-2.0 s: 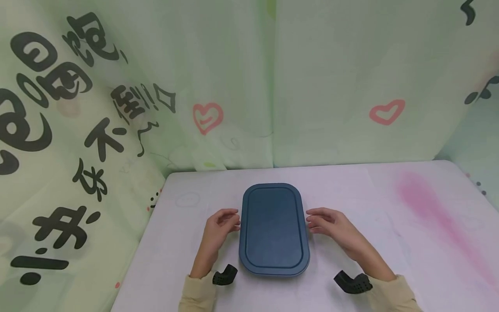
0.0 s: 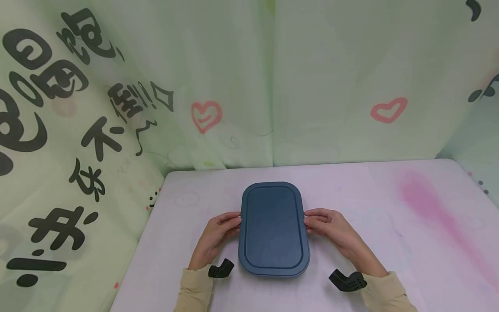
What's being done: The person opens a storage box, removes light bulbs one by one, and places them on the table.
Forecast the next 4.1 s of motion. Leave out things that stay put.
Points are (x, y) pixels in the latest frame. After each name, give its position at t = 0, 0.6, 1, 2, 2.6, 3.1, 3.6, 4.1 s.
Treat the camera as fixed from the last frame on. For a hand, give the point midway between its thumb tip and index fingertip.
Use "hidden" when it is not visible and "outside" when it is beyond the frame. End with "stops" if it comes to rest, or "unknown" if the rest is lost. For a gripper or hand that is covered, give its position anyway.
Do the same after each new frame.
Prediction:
dark blue box lid: (274, 227) (272, 225) (267, 224) (238, 227) (224, 228) (212, 227) (202, 228) (197, 230)
left hand: (248, 215) (246, 214) (241, 213) (215, 216) (203, 217) (193, 217) (183, 217) (180, 220)
right hand: (310, 215) (308, 213) (303, 212) (275, 215) (261, 215) (248, 216) (237, 218) (231, 219)

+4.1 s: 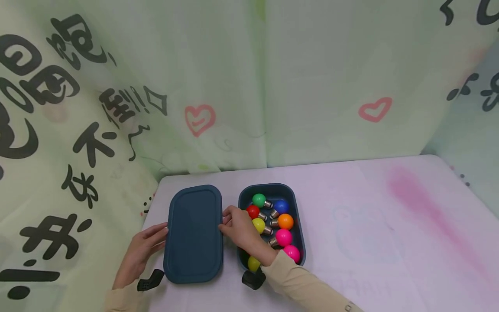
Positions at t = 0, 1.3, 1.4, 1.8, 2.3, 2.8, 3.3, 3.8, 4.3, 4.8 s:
left hand: (176, 223) (172, 228) (172, 228) (169, 231) (168, 230) (177, 224) (190, 229) (200, 230) (216, 230) (234, 220)
right hand: (228, 220) (220, 220) (221, 221) (220, 228) (216, 226) (222, 222) (232, 222) (250, 221) (271, 222) (286, 219)

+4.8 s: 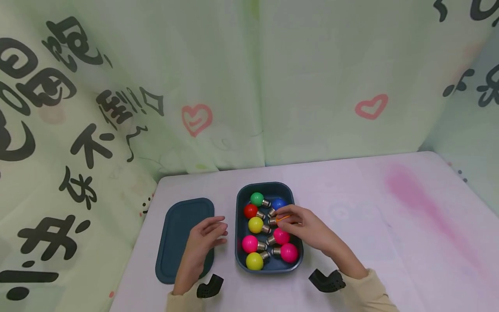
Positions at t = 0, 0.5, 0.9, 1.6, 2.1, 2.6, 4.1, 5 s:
left hand: (232, 219) (242, 216) stops
right hand: (283, 218) (293, 215) (295, 214) (292, 210) (285, 206) (277, 201) (259, 196) (260, 200)

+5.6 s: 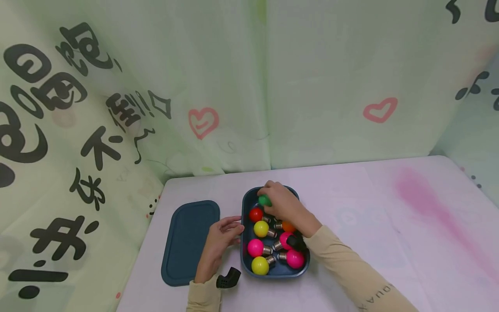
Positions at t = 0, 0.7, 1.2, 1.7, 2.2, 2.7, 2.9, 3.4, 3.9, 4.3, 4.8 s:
green light bulb: (266, 200) (284, 193) (298, 188) (306, 188) (309, 193) stops
right hand: (267, 200) (285, 194) (300, 190) (308, 191) (310, 194) (310, 196) (310, 196) (310, 196) (310, 196) (306, 195) (301, 194)

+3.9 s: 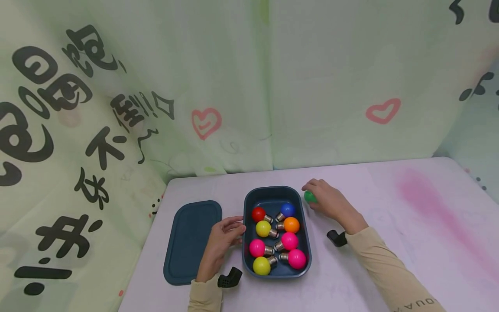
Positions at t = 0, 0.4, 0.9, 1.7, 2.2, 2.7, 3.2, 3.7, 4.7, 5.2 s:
red light bulb: (260, 214) (260, 214) (260, 214) (260, 214) (260, 214) (260, 214) (257, 213) (257, 213) (269, 206) (281, 204)
right hand: (311, 197) (307, 195) (302, 195) (281, 201) (271, 206) (265, 209) (261, 211) (261, 212) (273, 206) (285, 205)

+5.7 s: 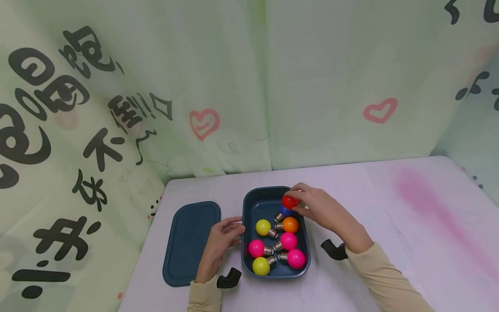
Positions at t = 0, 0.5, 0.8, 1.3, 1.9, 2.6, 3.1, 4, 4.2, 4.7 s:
red light bulb: (291, 201) (305, 201) (311, 203) (314, 205) (313, 209) stops
right hand: (296, 204) (310, 203) (315, 205) (318, 207) (317, 210) (316, 210) (313, 208) (295, 208) (289, 210) (280, 214)

